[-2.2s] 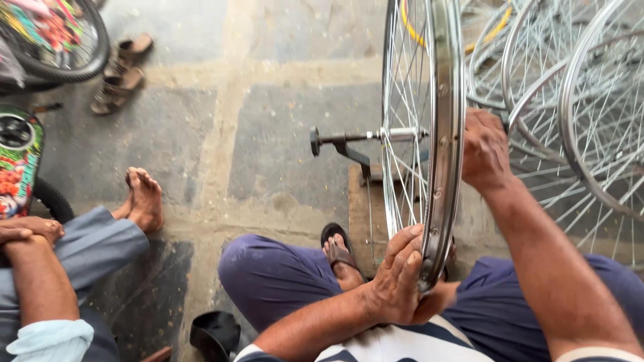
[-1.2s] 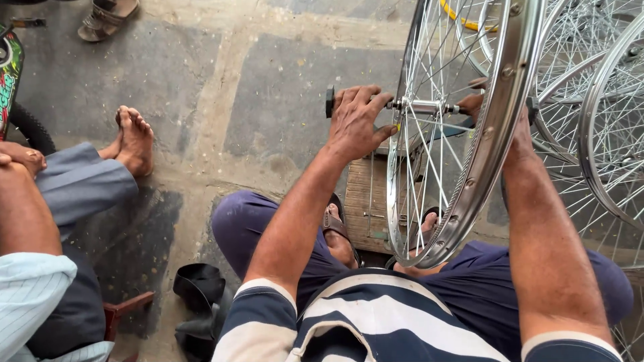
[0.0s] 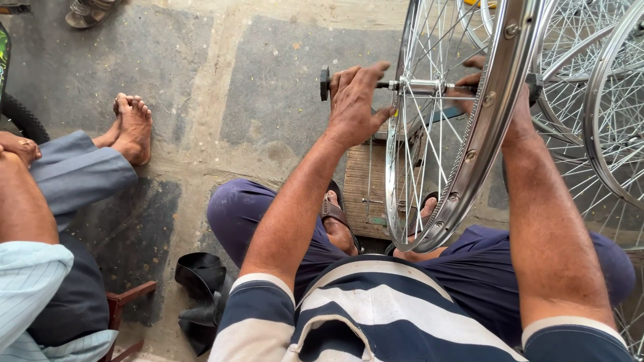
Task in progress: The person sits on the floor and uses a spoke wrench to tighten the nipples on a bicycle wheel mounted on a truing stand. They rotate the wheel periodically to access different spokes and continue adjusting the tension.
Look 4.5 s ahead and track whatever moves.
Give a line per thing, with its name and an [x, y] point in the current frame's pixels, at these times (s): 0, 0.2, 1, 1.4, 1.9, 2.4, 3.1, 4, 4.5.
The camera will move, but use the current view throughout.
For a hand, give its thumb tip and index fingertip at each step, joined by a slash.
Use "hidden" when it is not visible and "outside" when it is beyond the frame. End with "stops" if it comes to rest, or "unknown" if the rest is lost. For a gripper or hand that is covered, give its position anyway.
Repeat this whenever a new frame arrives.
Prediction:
chrome spoked bicycle wheel: [443, 89] [443, 87] [436, 91] [447, 90] [455, 114] [439, 125] [444, 118] [445, 76] [441, 79]
left hand: [395, 111]/[385, 73] [393, 102]/[386, 74] [378, 87]/[381, 92] [461, 46]/outside [344, 153]/[355, 159] [348, 162]/[357, 166] [350, 166]/[359, 169] [468, 252]/[429, 179] [455, 219]/[439, 173]
right hand: [465, 76]/[468, 62] [455, 97]/[460, 78] [454, 99]/[448, 97] [457, 85]/[466, 104] [456, 109]/[464, 125] [463, 114]/[468, 125] [462, 113]/[465, 116] [450, 87]/[453, 89] [464, 83]/[465, 67]

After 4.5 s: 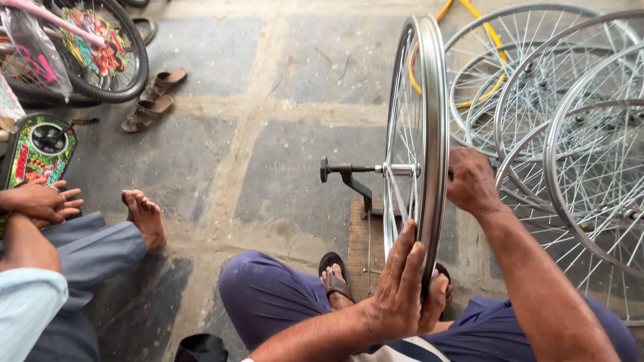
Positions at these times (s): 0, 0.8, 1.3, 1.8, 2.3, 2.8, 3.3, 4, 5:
black clamp screw knob of the truing stand: hidden hidden hidden hidden [486, 174] [481, 179] [481, 178] [469, 173] [474, 167]
left hand: [439, 284]/[414, 243] [360, 144]/[346, 129] [346, 142]/[337, 141] [347, 138]/[335, 142] [352, 149]/[335, 150] [356, 143]/[337, 149] [356, 138]/[336, 146] stops
right hand: [446, 167]/[445, 155] [461, 141]/[477, 137] [469, 154]/[486, 156] [464, 153]/[470, 154] [497, 126]/[468, 149] [450, 155]/[466, 158] [441, 158]/[464, 161] [449, 157]/[466, 150] [453, 152]/[470, 153]

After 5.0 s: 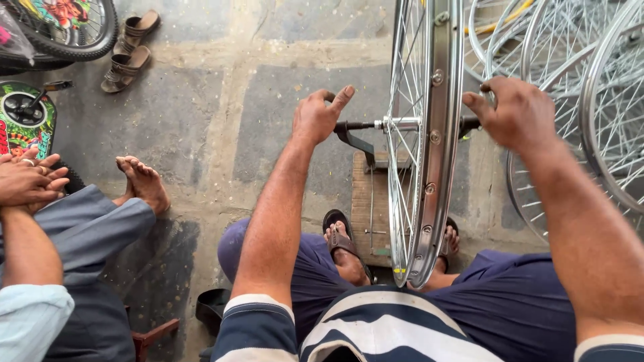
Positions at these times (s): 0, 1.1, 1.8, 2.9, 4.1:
chrome spoked bicycle wheel: [421, 125] [421, 125] [421, 125] [383, 124] [377, 128]
left hand: [352, 89]/[333, 100] [351, 91]/[331, 101] [353, 94]/[331, 98] [378, 80]/[373, 66] [376, 78]/[377, 79]
right hand: [472, 102]/[491, 101] [456, 100]/[478, 87] [474, 145]/[489, 109] [492, 111]/[482, 104] [503, 117]/[511, 91]

